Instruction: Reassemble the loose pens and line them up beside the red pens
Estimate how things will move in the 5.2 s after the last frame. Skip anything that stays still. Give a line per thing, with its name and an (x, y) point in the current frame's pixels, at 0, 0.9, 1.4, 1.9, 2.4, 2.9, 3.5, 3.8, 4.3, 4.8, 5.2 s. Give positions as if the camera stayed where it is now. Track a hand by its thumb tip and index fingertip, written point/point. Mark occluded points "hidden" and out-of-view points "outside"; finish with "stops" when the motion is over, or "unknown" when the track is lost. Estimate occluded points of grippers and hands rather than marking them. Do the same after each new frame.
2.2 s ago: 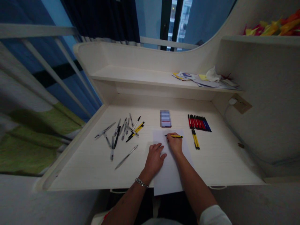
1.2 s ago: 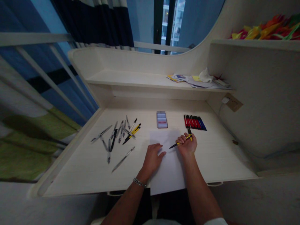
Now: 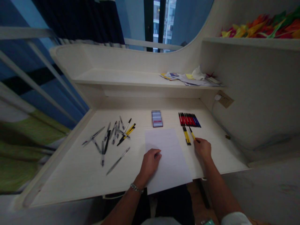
yellow and black pen (barrel): (130, 130) (130, 130) (130, 130) (130, 126) (131, 123) (148, 144) (163, 159) (163, 159) stops
black pen grip tip: (120, 142) (120, 142) hidden hidden hidden (144, 135) (160, 143) (160, 143) (160, 143) (159, 143) (160, 139)
left hand: (160, 155)/(162, 152) (160, 157)/(162, 154) (135, 136)/(135, 135) unknown
right hand: (196, 140)/(195, 139) (191, 138)/(191, 137) (172, 148)/(170, 147) (172, 149)/(170, 148) (171, 149)/(169, 148) (171, 149)/(169, 148) (171, 149)/(169, 148) (171, 149)/(169, 149) (171, 148)/(169, 149) (160, 147)/(163, 147) (162, 144)/(160, 147)

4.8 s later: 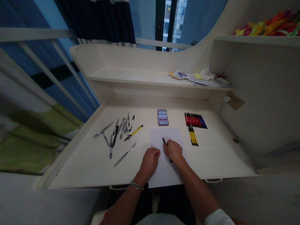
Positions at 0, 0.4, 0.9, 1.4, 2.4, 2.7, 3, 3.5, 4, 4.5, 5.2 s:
yellow and black pen (barrel): (169, 154) (167, 154) (167, 150) (166, 159) (164, 161) (165, 161) (165, 161) (165, 161) (164, 161) (163, 161) (159, 163)
left hand: (159, 154)/(162, 155) (165, 148)/(167, 147) (170, 150)/(169, 152) (169, 151)/(168, 156) (169, 151)/(170, 154) (170, 152)/(171, 152) (170, 152)/(170, 150) (170, 152)/(168, 150) (168, 152)/(168, 149) (167, 151)/(166, 149) (162, 156)/(162, 153)
right hand: (165, 145)/(168, 146) (167, 142)/(165, 145) (167, 137)/(165, 141) (167, 139)/(166, 143) (167, 139)/(165, 140) (168, 139)/(166, 140) (168, 139)/(165, 142) (166, 140)/(165, 142) (164, 142)/(164, 144) (163, 140)/(163, 142) (162, 137)/(163, 137)

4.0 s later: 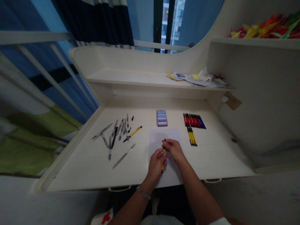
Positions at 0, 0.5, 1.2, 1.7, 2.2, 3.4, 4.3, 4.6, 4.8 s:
thin ink refill: hidden hidden (159, 147) (161, 146) (161, 149) (166, 143) stops
left hand: (167, 152)/(167, 150) (166, 152)/(165, 149) (161, 156)/(161, 154) (163, 154)/(163, 152) (163, 157)/(163, 155) (164, 154)/(162, 153) (168, 154)/(165, 153) (167, 153)/(166, 152) (166, 151)/(164, 149)
right hand: (163, 142)/(163, 144) (162, 141)/(162, 143) (161, 137)/(162, 137) (163, 139)/(161, 141) (165, 143)/(165, 145) (166, 142)/(165, 144) (170, 143)/(169, 143) (170, 142)/(169, 143) (169, 149)/(168, 150)

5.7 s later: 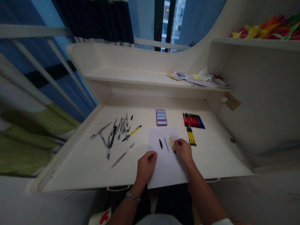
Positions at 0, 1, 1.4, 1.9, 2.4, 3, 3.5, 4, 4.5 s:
yellow and black pen (barrel): (172, 144) (172, 140) (162, 150) (159, 150) (163, 151) stops
thin ink refill: (166, 144) (166, 144) (166, 144) (166, 144) (166, 144) (166, 143) (164, 140) (169, 135) (164, 142)
left hand: (157, 156)/(157, 154) (158, 156)/(160, 156) (165, 153)/(164, 148) (161, 153)/(161, 151) (164, 155)/(165, 152) (162, 155)/(163, 153) stops
right hand: (176, 142)/(176, 143) (172, 141)/(174, 143) (167, 145)/(164, 146) (170, 145)/(168, 144) (169, 145)/(165, 144) (166, 143)/(167, 143) (169, 145)/(168, 143) (169, 135)/(168, 134) (164, 144)/(162, 145)

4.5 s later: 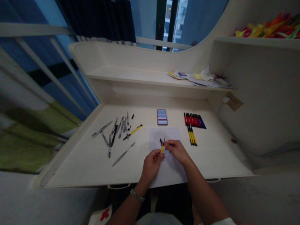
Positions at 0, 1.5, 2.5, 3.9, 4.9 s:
right hand: (165, 144)/(163, 145) (167, 135)/(166, 134) (167, 135)/(167, 135) (160, 135)/(160, 140) (165, 135)/(165, 136)

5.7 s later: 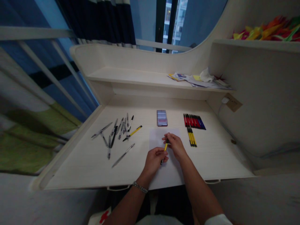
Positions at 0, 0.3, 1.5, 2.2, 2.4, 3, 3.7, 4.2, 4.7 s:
yellow and black pen (barrel): (165, 152) (165, 153) (163, 153) (163, 152) (161, 148) (178, 139) (182, 140) (181, 137) (173, 132)
black pen grip tip: (167, 140) (167, 141) (164, 141) (164, 142) (158, 136) (170, 144) (173, 145) (175, 143) (164, 131)
left hand: (169, 152)/(166, 152) (169, 154)/(166, 153) (168, 154)/(165, 153) (167, 154)/(164, 154) (165, 150)/(163, 148) (164, 153)/(164, 149) (159, 157)/(162, 153) (159, 155)/(162, 151) (160, 150)/(162, 145)
right hand: (168, 134)/(165, 138) (167, 135)/(165, 138) (165, 137)/(164, 138) (163, 137)/(161, 138) (168, 139)/(164, 139) (188, 132)/(183, 134) (189, 131)/(186, 134) (188, 127)/(182, 131) (174, 127)/(170, 130)

